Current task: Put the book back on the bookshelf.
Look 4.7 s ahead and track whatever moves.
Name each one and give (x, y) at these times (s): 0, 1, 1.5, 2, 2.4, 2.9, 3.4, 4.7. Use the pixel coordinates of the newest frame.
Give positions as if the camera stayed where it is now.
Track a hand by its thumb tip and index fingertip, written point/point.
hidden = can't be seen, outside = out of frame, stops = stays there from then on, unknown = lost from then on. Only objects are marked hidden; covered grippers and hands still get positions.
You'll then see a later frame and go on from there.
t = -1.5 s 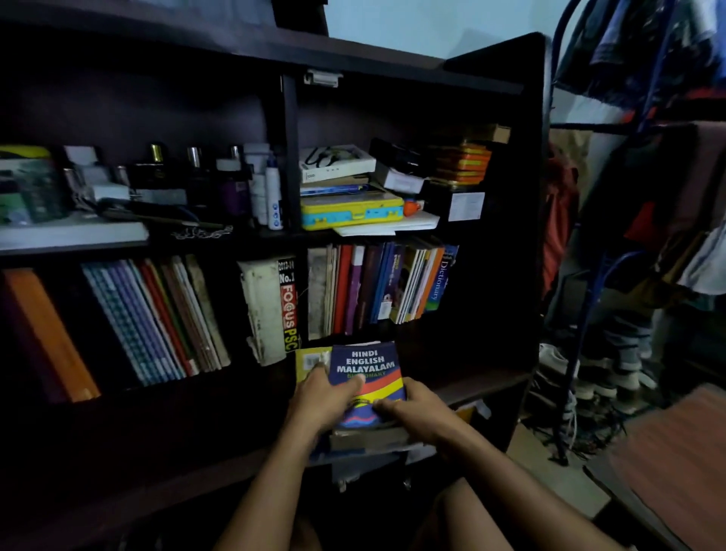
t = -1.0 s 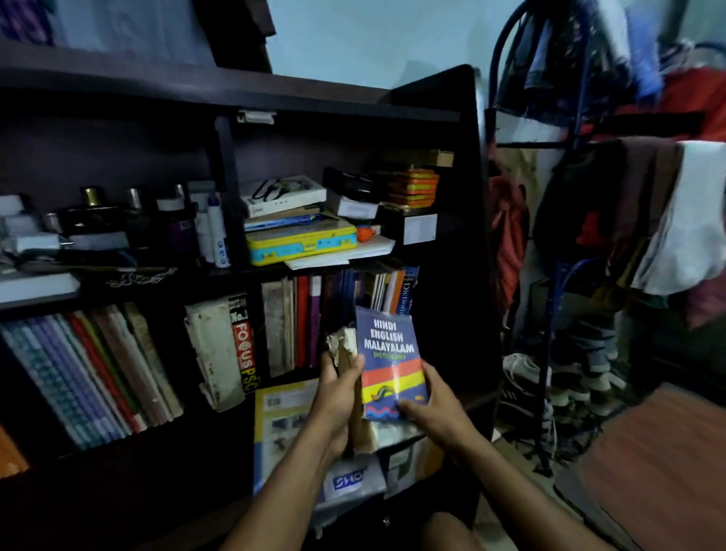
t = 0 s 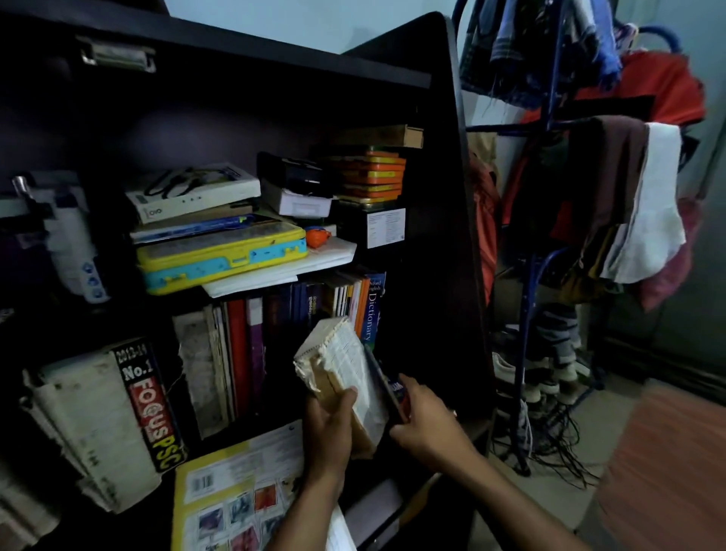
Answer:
blue Hindi-English-Malayalam dictionary: (388, 389) (382, 306) (380, 308) (373, 308) (382, 306) (379, 306) (406, 343) (389, 419)
thick worn coverless book: (343, 386) (329, 385) (326, 388) (336, 388) (333, 390) (334, 391) (331, 383) (364, 372)
left hand: (352, 391)/(338, 380) (330, 382)/(319, 371) (324, 385)/(312, 374) (336, 385)/(319, 371) (327, 386)/(315, 373) (328, 386)/(320, 377) (319, 382)/(320, 366) (376, 392)/(372, 368)
right hand: (392, 427)/(394, 375) (361, 325)/(378, 308) (367, 340)/(369, 340) (369, 344)/(374, 345) (381, 328)/(385, 312) (384, 330)/(386, 316) (431, 370)/(430, 357) (362, 419)/(379, 369)

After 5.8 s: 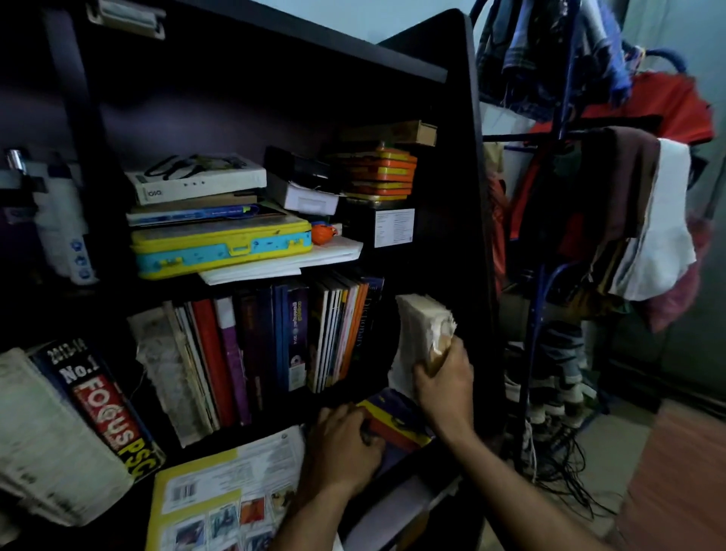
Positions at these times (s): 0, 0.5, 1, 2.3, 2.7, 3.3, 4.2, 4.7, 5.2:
blue Hindi-English-Malayalam dictionary: (391, 426) (389, 429) (364, 441) (358, 440) (361, 438) (366, 439) (420, 339) (381, 312) (380, 308)
thick worn coverless book: (422, 344) (423, 346) (419, 342) (363, 310) (358, 309) (367, 315) stops
left hand: (373, 432)/(371, 414) (377, 430)/(377, 416) (377, 357)/(374, 349) (363, 397)/(352, 385) (360, 410)/(353, 383) (347, 399)/(350, 391) (342, 372)/(340, 348) (345, 389)/(347, 372) (344, 386)/(346, 372)
right hand: (415, 364)/(437, 342) (419, 361)/(441, 354) (416, 366)/(438, 351) (344, 346)/(368, 315) (354, 339)/(364, 325) (394, 426)/(377, 396) (432, 359)/(430, 346) (382, 331)/(398, 314) (366, 346)/(367, 332)

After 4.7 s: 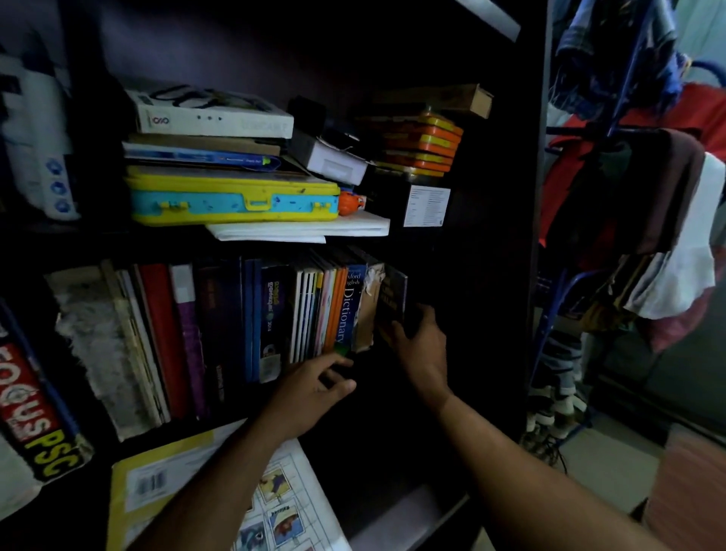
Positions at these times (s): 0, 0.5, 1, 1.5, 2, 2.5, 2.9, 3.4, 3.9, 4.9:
Tom and Jerry exercise notebook: (250, 506) (250, 506) (250, 506) (250, 506) (257, 547) (266, 519) (279, 528) (181, 490) hidden outside
thick Focus PSC book: (28, 426) (28, 426) (28, 426) (28, 426) (28, 426) (28, 426) (28, 426) (28, 426) (28, 426) (19, 382)
bunch of thin white and orange books: (318, 312) (318, 312) (318, 314) (341, 311) (348, 316) (344, 327) stops
left hand: (352, 381)/(354, 362) (351, 377)/(354, 362) (306, 342)/(285, 308) (341, 370)/(308, 310) (328, 371)/(321, 315) (217, 526)/(174, 471) outside/(223, 504) outside/(61, 545) unknown
right hand: (394, 321)/(413, 304) (375, 335)/(376, 320) (323, 370)/(329, 344) (331, 357)/(345, 331) (287, 490)/(307, 419) (308, 447)/(311, 418) (339, 475)/(326, 463) outside/(252, 481) outside outside

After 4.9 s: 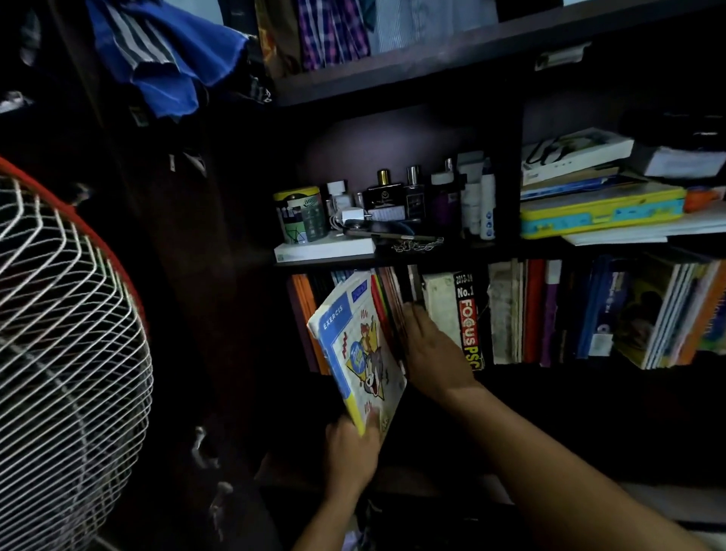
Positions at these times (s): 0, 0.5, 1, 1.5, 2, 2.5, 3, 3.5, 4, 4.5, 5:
Tom and Jerry exercise notebook: (361, 354) (376, 358) (376, 359) (378, 361) (377, 361) (398, 359) (407, 348) (416, 324) (407, 316) (407, 310) (414, 320)
thick Focus PSC book: (456, 318) (460, 314) (468, 310) (463, 310) (483, 308) (482, 309) (476, 314) (477, 313) (476, 315) (464, 322) (464, 322)
left hand: (374, 408)/(366, 419) (380, 410)/(373, 411) (385, 408)/(376, 406) (392, 412)/(386, 407) (386, 409)/(382, 407) (415, 405)/(409, 397) (415, 390)/(406, 377) (431, 368)/(417, 362) (428, 362)/(402, 340) (423, 370)/(427, 364) (556, 429)/(556, 386)
right hand: (410, 348)/(408, 303) (426, 355)/(412, 313) (455, 354)/(417, 324) (446, 359)/(420, 330) (469, 356)/(446, 328) (438, 364)/(434, 336) (441, 370)/(436, 345) (449, 363)/(441, 338) (448, 367)/(440, 354) (446, 386)/(432, 360) (566, 440)/(554, 407)

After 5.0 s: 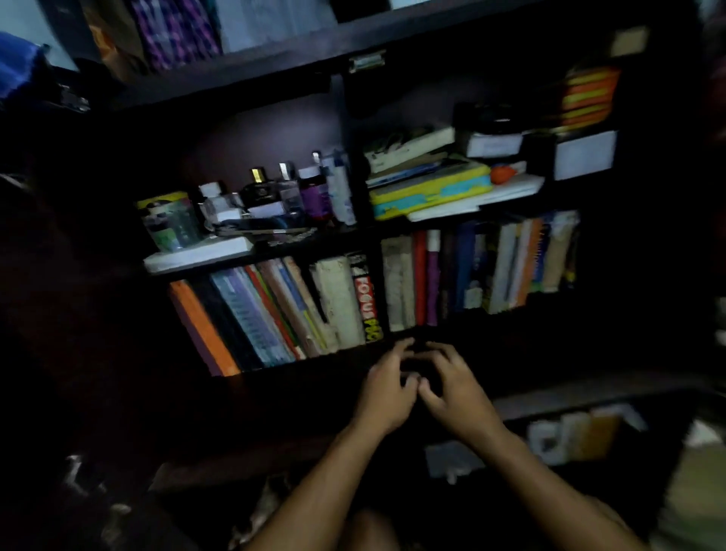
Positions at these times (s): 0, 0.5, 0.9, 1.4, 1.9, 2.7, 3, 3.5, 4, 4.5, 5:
pink flower notebook: hidden hidden hidden hidden outside (458, 389) (445, 389) (470, 372) stops
stack of notebooks with red top cover: hidden hidden hidden hidden outside (470, 446) (460, 450) (473, 443) stops
bunch of thin white and orange books: (513, 266) (513, 266) (513, 266) (513, 266) (513, 266) (513, 266) (513, 266) (513, 266) (518, 244) (518, 263) (518, 263)
left hand: (416, 376)/(416, 341) outside outside unknown
right hand: (421, 383)/(415, 359) outside unknown

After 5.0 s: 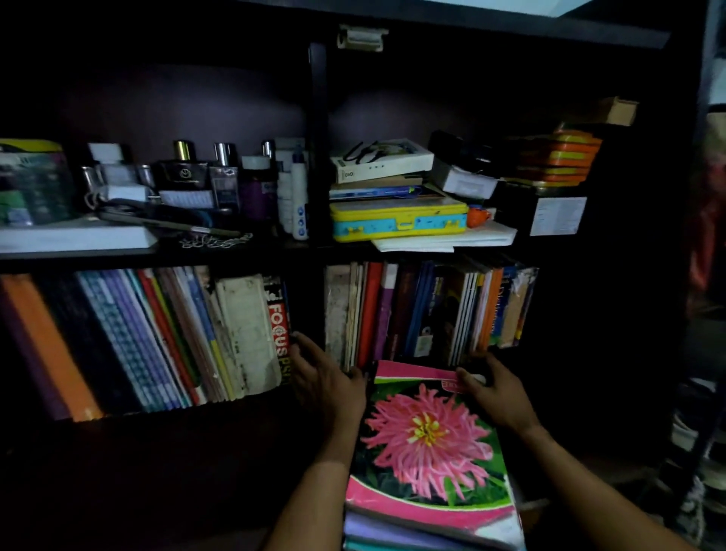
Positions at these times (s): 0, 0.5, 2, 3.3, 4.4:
pink flower notebook: (429, 445) (429, 445) (186, 482) (91, 429) (70, 426)
left hand: (360, 371)/(298, 338) (354, 352)/(304, 335) (128, 479)/(67, 450) (117, 457)/(88, 453) (91, 457)/(66, 459)
right hand: (457, 371)/(466, 361) (446, 369)/(454, 362) (276, 529)/(272, 434) (244, 408)/(223, 353) (240, 427)/(209, 386)

